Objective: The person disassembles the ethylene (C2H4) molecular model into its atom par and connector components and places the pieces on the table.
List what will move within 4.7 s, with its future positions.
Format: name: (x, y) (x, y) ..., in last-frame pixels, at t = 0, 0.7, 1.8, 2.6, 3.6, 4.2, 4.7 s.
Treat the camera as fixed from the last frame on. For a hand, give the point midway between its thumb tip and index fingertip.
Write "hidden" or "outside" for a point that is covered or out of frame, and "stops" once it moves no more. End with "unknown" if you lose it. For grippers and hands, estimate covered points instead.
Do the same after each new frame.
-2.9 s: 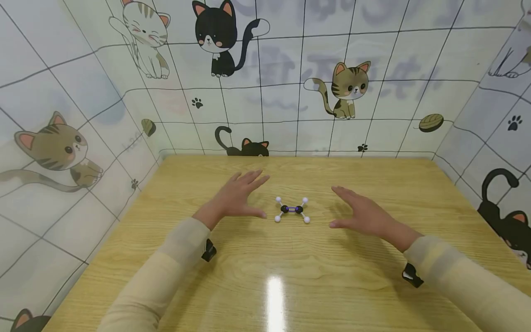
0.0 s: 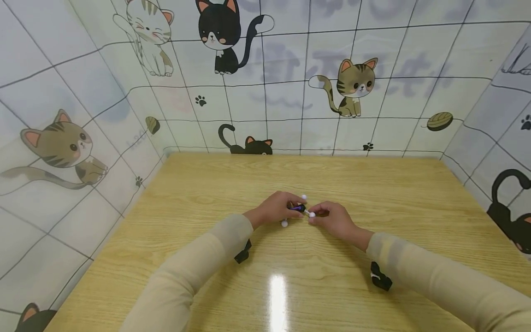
black and purple ethylene model core: (297, 208) (296, 206) (291, 207) (288, 208) (285, 209) (268, 206) (266, 209)
white hydrogen ball: (312, 215) (311, 212) (306, 210) (305, 209) (302, 209) (332, 200) (347, 192)
white hydrogen ball: (304, 197) (300, 195) (292, 194) (288, 195) (284, 194) (267, 192) (266, 196)
short white connector rod: (307, 212) (305, 209) (300, 208) (299, 209) (295, 209) (279, 206) (277, 210)
left hand: (309, 210) (306, 208) (303, 208) (301, 210) (295, 209) (280, 207) (280, 210)
right hand: (313, 216) (311, 213) (307, 210) (305, 209) (305, 208) (334, 199) (349, 190)

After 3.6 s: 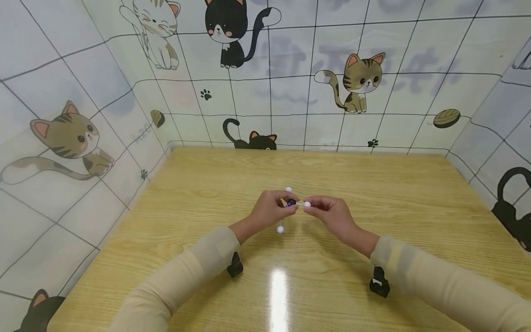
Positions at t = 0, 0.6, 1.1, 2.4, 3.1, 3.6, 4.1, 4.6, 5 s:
black and purple ethylene model core: (290, 204) (272, 201) (271, 204) (271, 203) (271, 204) (271, 204) (273, 204) (275, 207) (278, 208)
white hydrogen ball: (307, 205) (336, 195) (351, 189) (372, 186) stops
white hydrogen ball: (289, 189) (272, 187) (271, 191) (270, 191) (271, 191) (271, 191) (272, 192) (274, 194) (277, 194)
short white connector rod: (300, 204) (283, 201) (282, 205) (281, 204) (282, 205) (282, 205) (284, 205) (285, 208) (288, 208)
left hand: (300, 204) (285, 202) (284, 205) (284, 205) (285, 205) (284, 206) (285, 206) stops
right hand: (310, 203) (338, 195) (353, 187) (374, 187) (373, 188) (373, 188) (371, 184) (344, 191) (322, 200)

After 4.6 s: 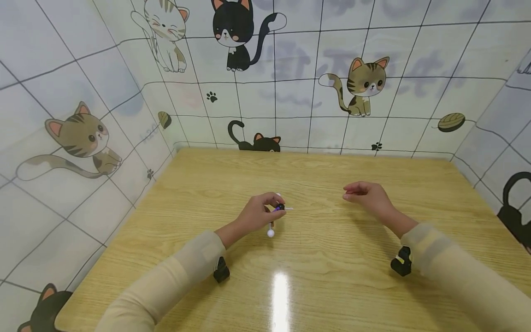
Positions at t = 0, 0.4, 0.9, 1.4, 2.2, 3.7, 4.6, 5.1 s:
short white connector rod: (289, 208) (291, 209) (294, 210) (298, 212) (297, 212) (315, 195) (312, 181) (311, 185)
right hand: (348, 193) (325, 201) (309, 210) (303, 213) (300, 213) (321, 194) (318, 181) (317, 185)

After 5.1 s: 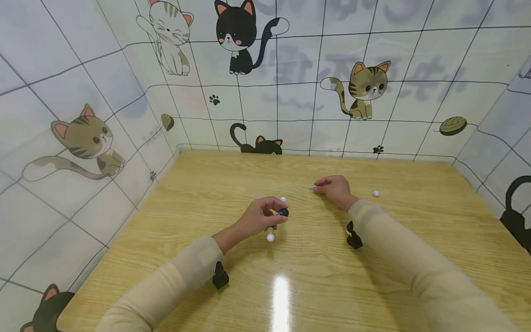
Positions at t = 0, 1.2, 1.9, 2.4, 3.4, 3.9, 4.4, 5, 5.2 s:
black and purple ethylene model core: (282, 213) (282, 216) (284, 218) (284, 219) (287, 224) (287, 225) (286, 222) stops
white hydrogen ball: (283, 199) (285, 203) (287, 205) (288, 207) (293, 212) (297, 215) stops
short white connector rod: hidden (285, 209) (286, 211) (288, 213) (291, 218) stops
left hand: (290, 214) (291, 216) (290, 220) (291, 222) (296, 227) stops
right hand: (318, 187) (319, 190) (318, 189) (318, 186) (306, 198) (309, 202) (308, 209) (304, 215) (303, 216)

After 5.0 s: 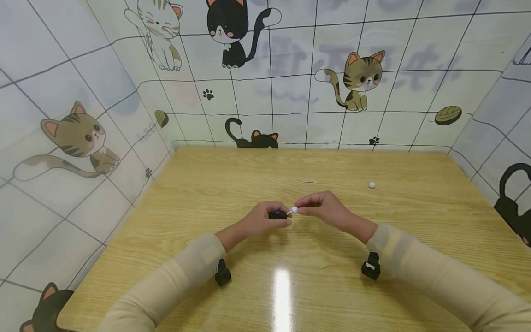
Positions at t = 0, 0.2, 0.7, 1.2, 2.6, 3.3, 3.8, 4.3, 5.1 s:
white hydrogen ball: (294, 209) (294, 210) (294, 212) (296, 211) (322, 201) (365, 183) (386, 184) (387, 187) (385, 188)
right hand: (300, 209) (298, 210) (298, 213) (298, 213) (325, 203) (367, 184) (388, 183) (388, 188) (388, 188)

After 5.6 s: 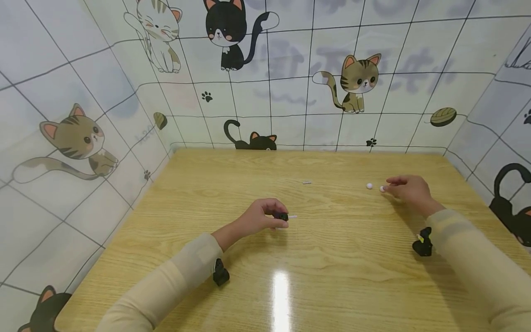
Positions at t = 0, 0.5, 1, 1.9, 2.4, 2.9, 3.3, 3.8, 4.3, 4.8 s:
short white connector rod: (293, 217) (296, 216) (297, 214) (300, 214) (299, 214) (299, 213) (300, 214) (314, 208) (311, 195) (309, 187)
right hand: (388, 185) (362, 189) (334, 198) (304, 215) (302, 215) (304, 215) (305, 216) (319, 209) (317, 194) (314, 187)

